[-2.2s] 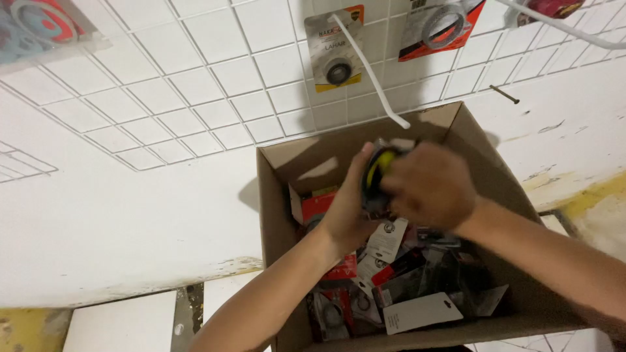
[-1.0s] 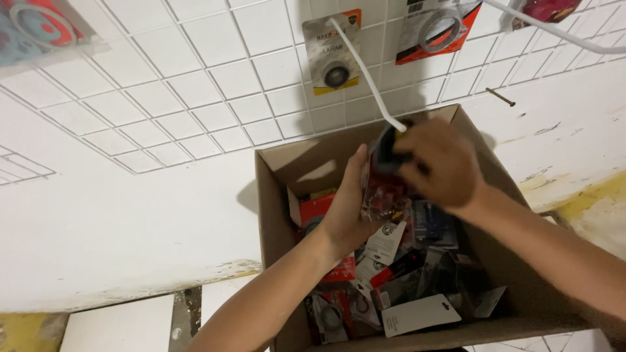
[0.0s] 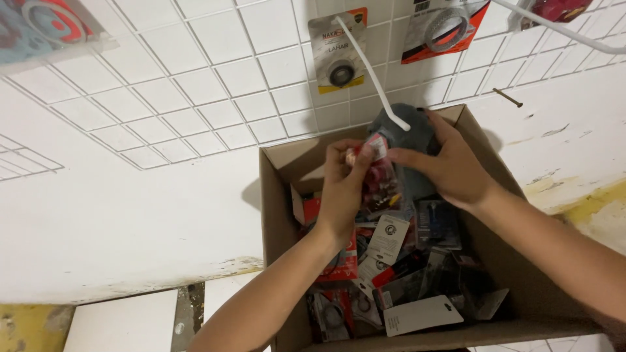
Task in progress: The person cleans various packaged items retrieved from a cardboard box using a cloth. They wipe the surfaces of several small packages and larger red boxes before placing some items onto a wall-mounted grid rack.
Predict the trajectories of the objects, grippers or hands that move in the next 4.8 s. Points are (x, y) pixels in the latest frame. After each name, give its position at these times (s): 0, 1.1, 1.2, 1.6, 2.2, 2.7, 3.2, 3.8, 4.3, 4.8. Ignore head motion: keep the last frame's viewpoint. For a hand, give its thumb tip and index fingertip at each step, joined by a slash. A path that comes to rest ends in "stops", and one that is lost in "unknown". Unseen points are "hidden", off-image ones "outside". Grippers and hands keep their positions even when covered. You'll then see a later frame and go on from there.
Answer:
red and clear blister pack of small parts: (377, 178) (380, 166) (382, 162) (382, 166) (373, 199) (374, 186) (369, 196) (364, 176) (369, 191) (383, 155)
gray and yellow cloth with black trim: (406, 145) (373, 170) (362, 205) (357, 208) (376, 163) (386, 141) (376, 161) (371, 170) (377, 150) (366, 187)
left hand: (376, 146)/(366, 142) (362, 157)/(383, 148) (354, 149)/(373, 161) (363, 142)/(372, 161) (357, 160)/(378, 158) (363, 167)/(378, 156) (361, 156)/(375, 157) (357, 153)/(369, 160) (356, 156)/(372, 160) (377, 171)/(389, 168)
right hand: (388, 157)/(396, 122) (374, 180)/(394, 175) (366, 228)/(357, 221) (366, 229)/(354, 225) (391, 176)/(383, 169) (398, 159)/(383, 143) (390, 170)/(385, 161) (385, 179)/(379, 172) (391, 163)/(378, 150) (378, 204)/(385, 202)

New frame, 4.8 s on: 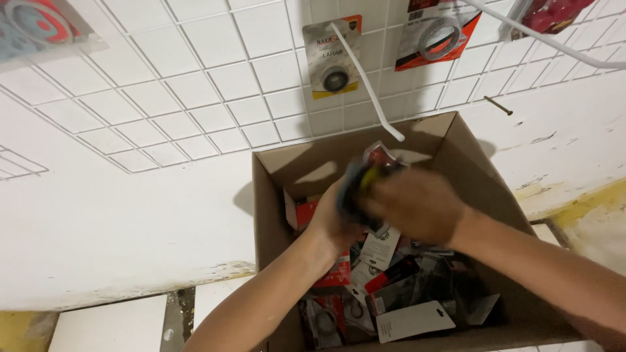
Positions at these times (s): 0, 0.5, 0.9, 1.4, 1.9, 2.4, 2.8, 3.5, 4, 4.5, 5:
red and clear blister pack of small parts: (379, 157) (377, 167) (372, 166) (363, 156) (365, 185) (359, 198) (387, 155) (372, 200) (382, 195) (357, 165) (361, 148)
gray and yellow cloth with black trim: (362, 189) (353, 206) (352, 205) (363, 177) (380, 145) (371, 162) (360, 186) (379, 151) (391, 152) (398, 176) (427, 136)
left hand: (374, 173)/(385, 170) (351, 161)/(365, 174) (356, 162)/(364, 168) (348, 156)/(360, 163) (356, 151)/(368, 157) (348, 162)/(367, 162) (360, 161)/(376, 160) (364, 158)/(389, 165) (369, 170)/(393, 168) (351, 130)/(351, 133) (335, 145)/(332, 135)
right hand: (373, 205)/(380, 204) (369, 222)/(354, 211) (363, 224)/(353, 218) (377, 187)/(372, 183) (393, 161)/(386, 149) (384, 191)/(378, 182) (372, 207)/(368, 204) (388, 169)/(402, 154) (388, 157)/(392, 134) (370, 207)/(392, 155) (409, 135)/(438, 112)

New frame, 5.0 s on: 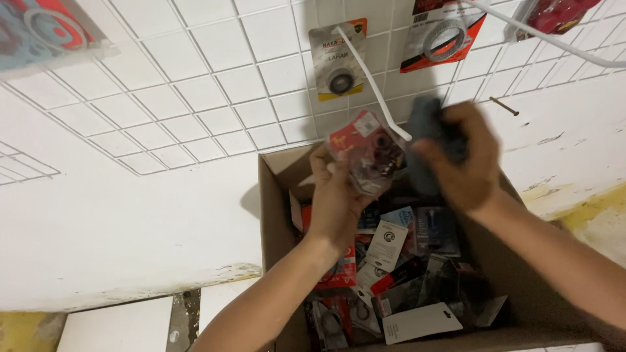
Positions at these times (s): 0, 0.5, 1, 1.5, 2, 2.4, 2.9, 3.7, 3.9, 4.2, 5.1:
red and clear blister pack of small parts: (366, 154) (384, 173) (404, 151) (392, 206) (393, 204) (399, 154) (392, 183) (394, 174) (388, 185) (390, 170) (346, 144)
gray and yellow cloth with black trim: (430, 142) (417, 154) (387, 181) (379, 167) (395, 161) (379, 180) (396, 133) (408, 121) (384, 136) (414, 110) (381, 151)
left hand: (341, 151)/(337, 141) (363, 160)/(371, 144) (381, 197)/(400, 159) (374, 194)/(386, 155) (373, 186)/(388, 157) (374, 179)/(387, 151) (371, 179)/(383, 157) (370, 180)/(381, 169) (375, 180)/(389, 162) (367, 178)/(378, 167) (324, 153)/(329, 137)
right hand: (413, 141)/(441, 118) (389, 186)/(427, 172) (381, 217)/(402, 200) (375, 192)/(382, 169) (390, 183)/(401, 139) (390, 192)/(379, 187) (396, 150)/(404, 134) (410, 141)/(415, 122) (390, 164)/(386, 142) (413, 130)/(421, 111) (397, 174)/(392, 156)

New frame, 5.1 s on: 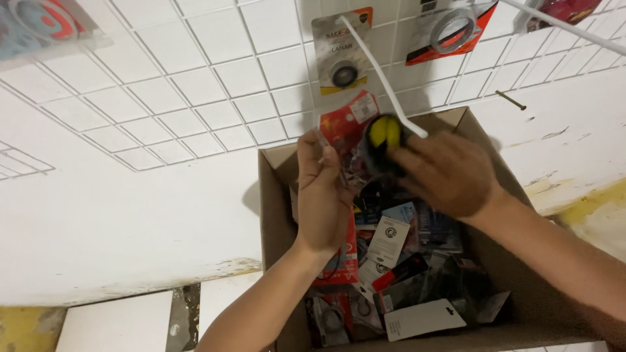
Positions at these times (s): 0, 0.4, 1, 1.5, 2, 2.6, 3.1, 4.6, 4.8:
red and clear blister pack of small parts: (349, 137) (363, 134) (372, 151) (403, 169) (389, 181) (386, 143) (391, 189) (365, 145) (372, 157)
gray and yellow cloth with black trim: (384, 145) (378, 170) (411, 133) (435, 109) (395, 153) (374, 190) (379, 149) (400, 141) (400, 138)
left hand: (326, 147)/(331, 130) (333, 153)/(334, 136) (343, 148)/(346, 124) (385, 168)/(398, 153) (365, 161)/(376, 143) (364, 167)/(371, 150) (371, 174)/(380, 139) (331, 147)/(338, 143) (343, 146)/(351, 137)
right hand: (401, 169)/(396, 150) (412, 192)/(407, 172) (414, 148)/(424, 119) (439, 124)/(452, 102) (419, 151)/(407, 157) (390, 204)/(374, 205) (393, 148)/(388, 153) (420, 140)/(410, 139) (431, 148)/(407, 136)

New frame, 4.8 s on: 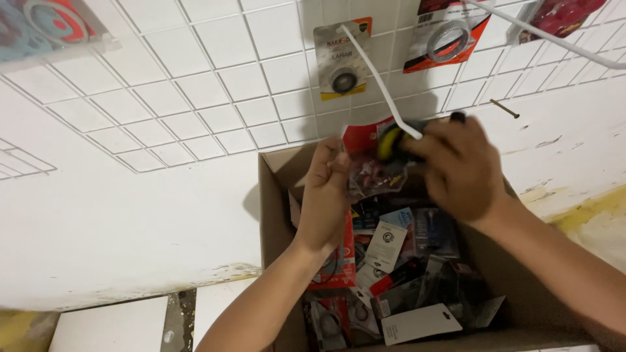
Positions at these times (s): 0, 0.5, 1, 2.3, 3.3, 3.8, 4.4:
red and clear blister pack of small parts: (372, 161) (391, 133) (377, 190) (378, 160) (370, 207) (374, 202) (373, 171)
gray and yellow cloth with black trim: (399, 143) (377, 162) (375, 151) (360, 200) (376, 168) (382, 156) (360, 208)
left hand: (343, 150)/(351, 142) (364, 168)/(379, 152) (359, 174)/(375, 146) (368, 161)/(390, 166) (366, 169)/(387, 173) (370, 170)/(386, 177) (357, 153)/(371, 170)
right hand: (429, 153)/(405, 141) (395, 172)/(386, 176) (396, 159)/(387, 156) (387, 210)/(360, 200) (400, 185)/(386, 175) (394, 176)/(383, 163) (376, 225)/(360, 221)

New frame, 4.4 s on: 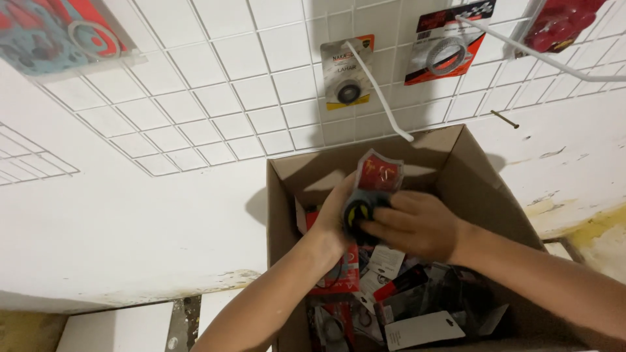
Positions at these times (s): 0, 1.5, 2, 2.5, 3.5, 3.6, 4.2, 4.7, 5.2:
red and clear blister pack of small parts: (378, 178) (372, 208) (384, 173) (378, 177) (380, 168) (380, 172) (395, 191) (392, 177) (393, 172)
gray and yellow cloth with black trim: (364, 214) (386, 165) (367, 206) (366, 211) (420, 147) (404, 142) (394, 146) (417, 136) (421, 129)
left hand: (362, 161)/(375, 177) (374, 167)/(389, 173) (368, 170)/(381, 181) (371, 170)/(378, 182) (360, 157)/(362, 152) (369, 156)/(365, 147) (380, 175)/(379, 158) (373, 170)/(369, 151) (371, 176)/(382, 159)
right hand: (379, 230)/(364, 226) (393, 191)/(392, 170) (384, 229)/(374, 216) (373, 237)/(365, 216) (411, 154)/(423, 141) (399, 162)/(414, 151) (418, 156)/(401, 153) (422, 151)/(419, 146) (432, 147)/(421, 137)

